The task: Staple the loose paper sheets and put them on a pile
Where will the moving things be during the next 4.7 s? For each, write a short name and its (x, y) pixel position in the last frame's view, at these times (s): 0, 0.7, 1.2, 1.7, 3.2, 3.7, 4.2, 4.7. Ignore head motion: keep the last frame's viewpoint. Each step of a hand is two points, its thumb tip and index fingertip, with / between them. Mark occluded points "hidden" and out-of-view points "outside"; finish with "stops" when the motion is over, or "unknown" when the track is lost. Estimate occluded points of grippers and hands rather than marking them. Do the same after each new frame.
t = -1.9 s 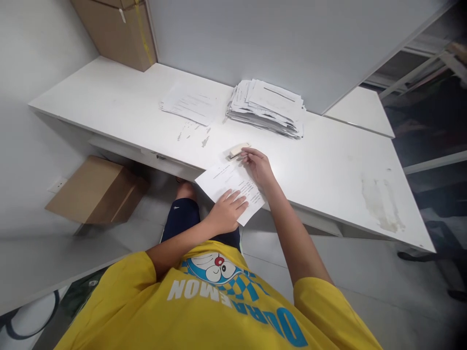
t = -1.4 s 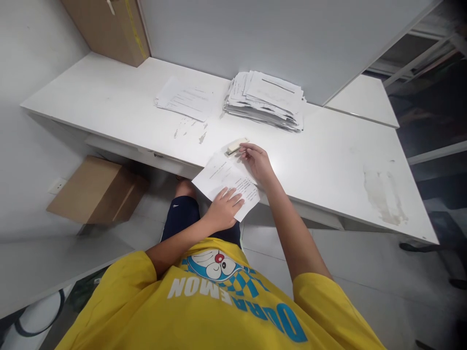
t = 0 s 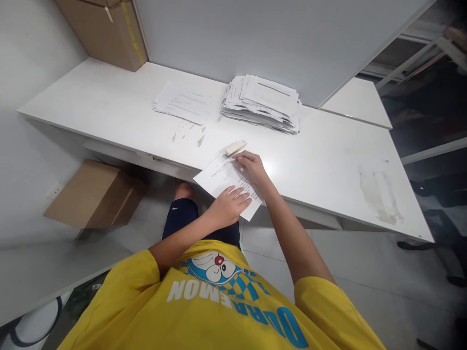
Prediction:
white printed paper sheets: (227, 182) (242, 177) (240, 170) (246, 171) (248, 171) (247, 174) stops
left hand: (239, 209)/(250, 200) (246, 214)/(259, 217) (247, 138)/(253, 134) (240, 137)/(243, 133) (236, 139)/(243, 138) (236, 141)/(242, 139) (237, 142)/(244, 142) (237, 142)/(244, 144)
right hand: (238, 158)/(233, 159) (237, 169)/(230, 162) (230, 167)/(232, 151) (235, 171)/(234, 152) (226, 178)/(224, 160) (228, 177)/(226, 160) (233, 175)/(227, 161) (232, 177)/(227, 160)

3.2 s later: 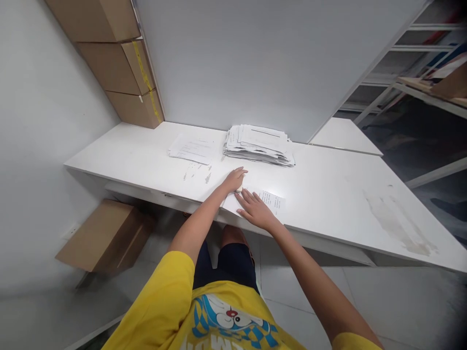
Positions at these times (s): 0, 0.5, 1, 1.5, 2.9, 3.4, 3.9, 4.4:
white printed paper sheets: (257, 202) (256, 205) (255, 203) (255, 206) (256, 206) (252, 200) (264, 204) (299, 185)
left hand: (241, 174)/(248, 173) (242, 176)/(247, 173) (243, 176)/(249, 176) (243, 176)/(249, 178) (242, 179)/(245, 180) (238, 172)/(241, 171) (235, 164)/(235, 162) (216, 168)/(212, 158)
right hand: (236, 210)/(233, 193) (238, 209)/(234, 193) (242, 207)/(236, 194) (242, 209)/(236, 193) (241, 210)/(236, 196) (234, 209)/(232, 193) (265, 218)/(249, 205) (316, 196)/(308, 180)

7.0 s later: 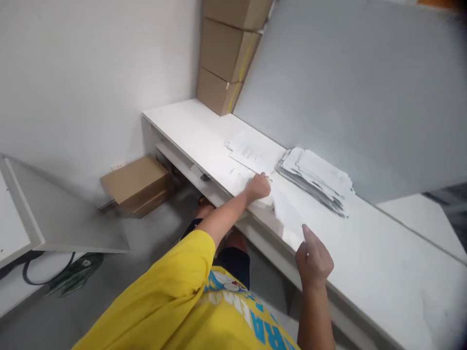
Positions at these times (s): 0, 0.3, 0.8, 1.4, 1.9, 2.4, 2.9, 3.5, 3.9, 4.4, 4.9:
white printed form sheets: (287, 214) (297, 243) (300, 243) (300, 244) (302, 243) (305, 240) (309, 240) (308, 233) (304, 233) (327, 248) (357, 153)
left hand: (268, 186)/(267, 186) (271, 185)/(270, 182) (269, 182)/(269, 182) (271, 210)/(273, 213) (268, 226)/(265, 226) (267, 220)/(265, 216) (265, 214)/(264, 212) (298, 200)/(299, 201) (296, 202)/(298, 200) (301, 199)/(300, 202) (291, 202)/(296, 203)
right hand: (307, 240)/(305, 224) (300, 275)/(296, 258) (304, 274)/(304, 257) (303, 278)/(308, 262) (298, 277)/(295, 256) (293, 266)/(291, 246) (296, 262)/(293, 244) (294, 252)/(299, 237) (295, 253)/(298, 238) (349, 274)/(353, 260) (337, 174)/(338, 163)

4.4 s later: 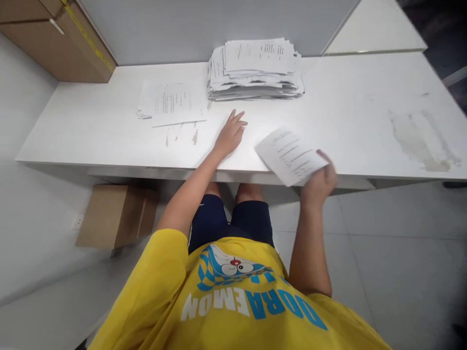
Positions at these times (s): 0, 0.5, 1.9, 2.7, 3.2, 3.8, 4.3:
white printed form sheets: (290, 156) (266, 21) (253, 60) stops
white paper sheets with text: (179, 102) (179, 102) (270, 154) (260, 161) (266, 156) (266, 153) (310, 144)
left hand: (247, 124)/(249, 126) (241, 134)/(246, 131) (245, 128)/(249, 122) (238, 131)/(246, 122) (237, 132)/(242, 124) (236, 135)/(240, 130) (238, 134)/(240, 130)
right hand: (319, 164)/(316, 147) (262, 65)/(256, 49) (288, 188)/(279, 168) (263, 181)/(255, 170) (261, 179)/(258, 168) (255, 173)/(252, 153) (340, 154)/(348, 126)

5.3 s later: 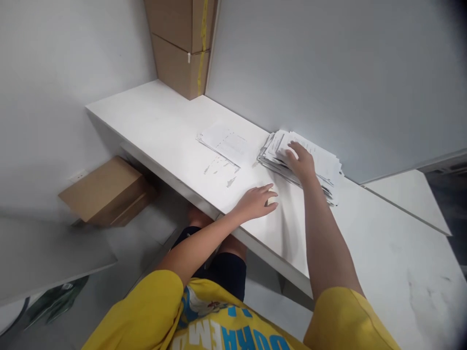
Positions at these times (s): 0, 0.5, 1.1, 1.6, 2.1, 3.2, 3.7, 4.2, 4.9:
white faintly printed paper sheets: (227, 143) (223, 147) (264, 244) (278, 244) (282, 244) (288, 234) (291, 246) (299, 197) (306, 155)
right hand: (285, 149)/(284, 143) (236, 161)/(236, 161) (283, 272)/(272, 259) (282, 267)/(277, 249) (280, 267)/(280, 249) (276, 251)/(283, 235) (291, 273)/(293, 253) unknown

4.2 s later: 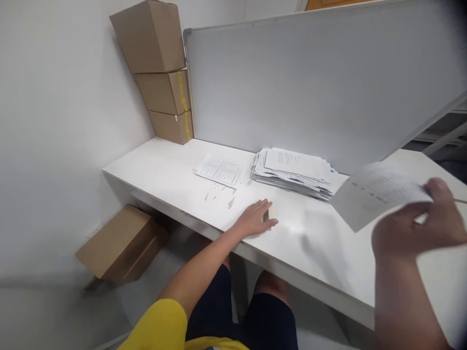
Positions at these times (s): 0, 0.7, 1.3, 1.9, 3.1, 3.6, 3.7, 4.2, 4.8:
small cream stapler: (267, 213) (270, 216) hidden hidden hidden (282, 215) (282, 215) (280, 215) (284, 213)
white faintly printed paper sheets: (299, 205) (295, 166) (302, 165) stops
white paper sheets with printed grids: (220, 171) (220, 171) (220, 171) (219, 168) (281, 239) (294, 262) (298, 262) (321, 260) (311, 253)
left hand: (278, 221)/(272, 202) (281, 224)/(274, 205) (274, 225)/(273, 221) (277, 225)/(275, 218) (278, 231)/(284, 214) (260, 200)/(269, 194) (262, 202)/(270, 195) (278, 228)/(291, 225) (286, 231)/(296, 218)

